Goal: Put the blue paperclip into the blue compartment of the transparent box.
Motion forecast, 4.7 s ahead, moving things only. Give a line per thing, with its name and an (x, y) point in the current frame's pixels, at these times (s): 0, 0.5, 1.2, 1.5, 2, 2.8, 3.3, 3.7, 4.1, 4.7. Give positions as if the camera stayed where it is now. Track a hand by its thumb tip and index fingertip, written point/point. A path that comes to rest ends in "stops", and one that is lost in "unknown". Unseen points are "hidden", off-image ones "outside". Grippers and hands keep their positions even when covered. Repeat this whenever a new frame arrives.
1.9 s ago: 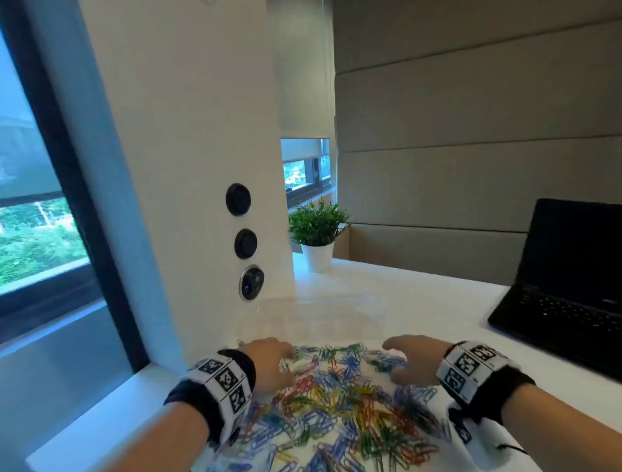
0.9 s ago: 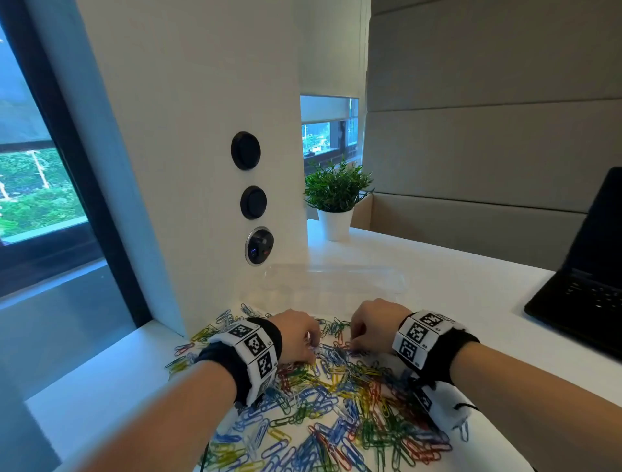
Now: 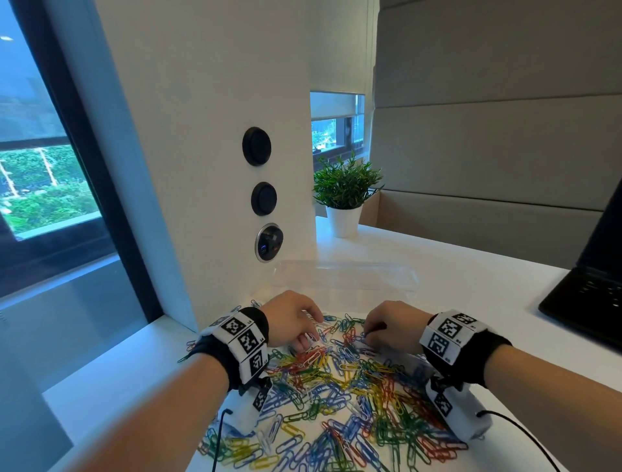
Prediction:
bunch of blue paperclips: hidden (367, 326) (379, 320) (387, 324) hidden hidden hidden hidden hidden hidden
left hand: (308, 327)/(318, 325) (326, 329)/(327, 330) (321, 318)/(318, 326) (318, 314)/(316, 318) (315, 306)/(317, 308) (318, 305)/(317, 313) (315, 303)/(317, 309) (318, 325)/(318, 331) (301, 313)/(303, 313) (338, 344)/(332, 342)
right hand: (365, 337)/(369, 343) (372, 329)/(366, 333) (369, 310)/(374, 321) (377, 315)/(369, 323) (360, 323)/(362, 328) (338, 308)/(337, 312) (339, 307)/(341, 322) (337, 300)/(341, 314) (366, 330)/(370, 341) (378, 343)/(377, 349)

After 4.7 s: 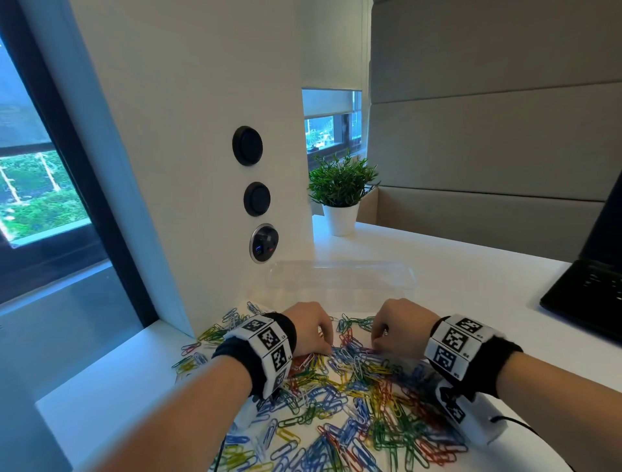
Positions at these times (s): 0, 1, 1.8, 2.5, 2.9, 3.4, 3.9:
left hand: (335, 346)/(329, 343) (327, 328)/(323, 336) (329, 345)/(326, 345) (318, 336)/(315, 342) (327, 342)/(327, 339) (314, 344)/(310, 345) (321, 345)/(315, 349)
right hand: (375, 343)/(374, 350) (354, 341)/(361, 345) (380, 307)/(383, 307) (364, 328)/(373, 322) (372, 327)/(363, 325) (370, 317)/(360, 327) (373, 323)/(369, 328)

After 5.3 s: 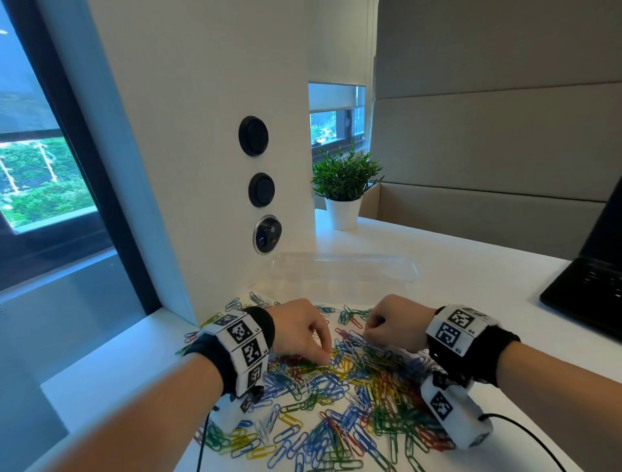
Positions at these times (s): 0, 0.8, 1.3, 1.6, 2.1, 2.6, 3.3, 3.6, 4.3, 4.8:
bunch of blue paperclips: hidden hidden (387, 347) (374, 341) hidden hidden hidden hidden hidden (378, 365)
bunch of blue paperclips: hidden hidden hidden (290, 324) hidden hidden hidden hidden (300, 358) (273, 343)
left hand: (333, 358)/(328, 354) (334, 367)/(330, 368) (319, 334)/(303, 335) (300, 320)/(291, 327) (319, 344)/(314, 354) (364, 414)/(340, 409) (336, 407)/(325, 406) (332, 381)/(328, 381) (305, 339)/(289, 357) (290, 325)/(277, 338)
right hand: (369, 333)/(383, 344) (361, 357)/(377, 369) (375, 341)/(382, 336) (382, 341)/(375, 331) (358, 395)/(357, 396) (367, 411)/(368, 409) (355, 425)/(359, 422) (363, 409)/(376, 421) (353, 390)/(373, 406) (380, 366)/(373, 357)

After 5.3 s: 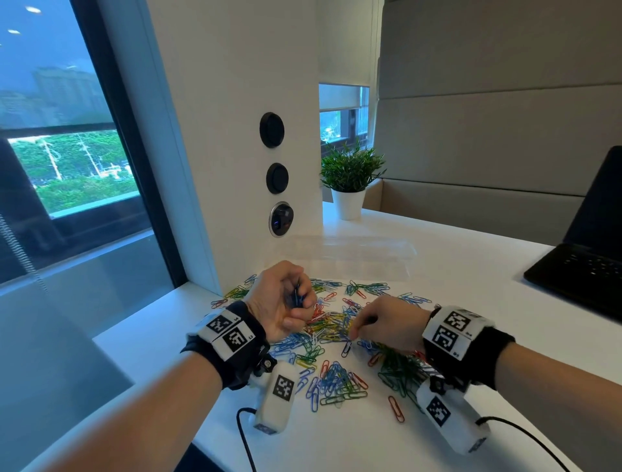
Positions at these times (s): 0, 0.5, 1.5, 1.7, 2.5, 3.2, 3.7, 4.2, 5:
left hand: (307, 275)/(298, 292) (325, 364)/(321, 362) (303, 377)/(298, 379) (323, 403)/(302, 383) (298, 367)/(295, 376) (309, 377)/(306, 383) (318, 376)/(308, 379) (310, 350)/(301, 356) (299, 337)/(288, 342)
right hand: (356, 327)/(350, 339) (337, 375)/(335, 366) (338, 358)/(334, 358) (331, 374)/(323, 363) (333, 365)/(334, 365) (339, 345)/(346, 348) (345, 336)/(355, 342) (344, 342)/(350, 350) (334, 355)/(333, 357)

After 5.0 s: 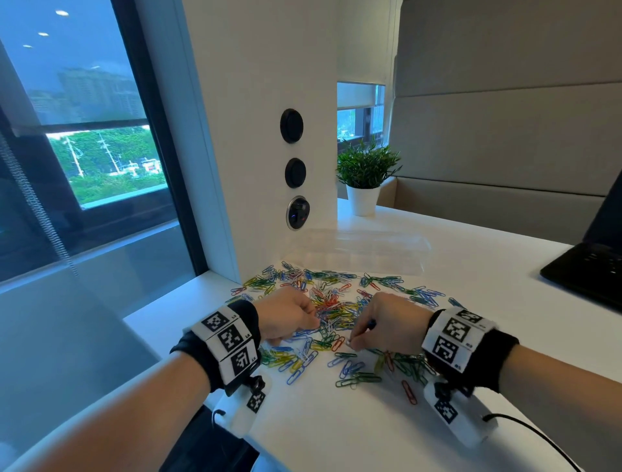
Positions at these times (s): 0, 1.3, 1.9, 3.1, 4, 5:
bunch of blue paperclips: hidden hidden (415, 241) (414, 265) stops
bunch of blue paperclips: hidden (331, 264) (396, 232) (391, 232) (415, 263) (415, 263)
left hand: (316, 322)/(306, 326) (325, 271)/(318, 276) (393, 234)/(388, 239) (389, 213)/(397, 222) (398, 287)/(398, 287) (432, 292)/(416, 291)
right hand: (350, 339)/(348, 342) (374, 262)/(375, 271) (414, 238)/(416, 243) (428, 243)/(422, 228) (432, 283)/(422, 282) (449, 295)/(450, 295)

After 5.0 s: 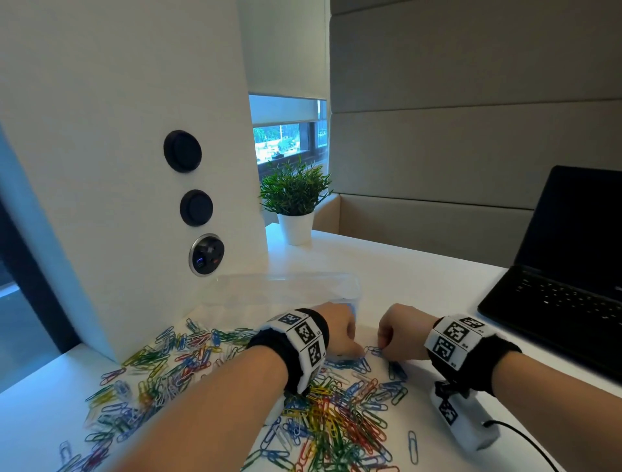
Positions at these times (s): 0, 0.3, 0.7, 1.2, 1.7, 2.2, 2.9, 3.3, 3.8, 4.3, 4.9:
blue paperclip: hidden hidden hidden hidden hidden (342, 343) (332, 345) (327, 346) hidden hidden hidden
left hand: (363, 349)/(346, 348) (363, 349)/(356, 348) (357, 337)/(356, 337) (338, 328)/(350, 331) (350, 352)/(340, 354) (348, 332)/(342, 339) (344, 334)/(347, 328) (332, 336)/(333, 339) (331, 335)/(335, 339) (346, 351)/(342, 352) (335, 352)/(330, 351)
right hand: (383, 350)/(384, 353) (385, 351)/(378, 342) (379, 352)/(374, 348) (385, 346)/(384, 350) (409, 344)/(402, 345) (395, 351)/(404, 362) (390, 372)/(397, 370) (388, 368)/(389, 372) (390, 353)/(393, 353) (402, 363)/(390, 353) (390, 364)/(385, 366)

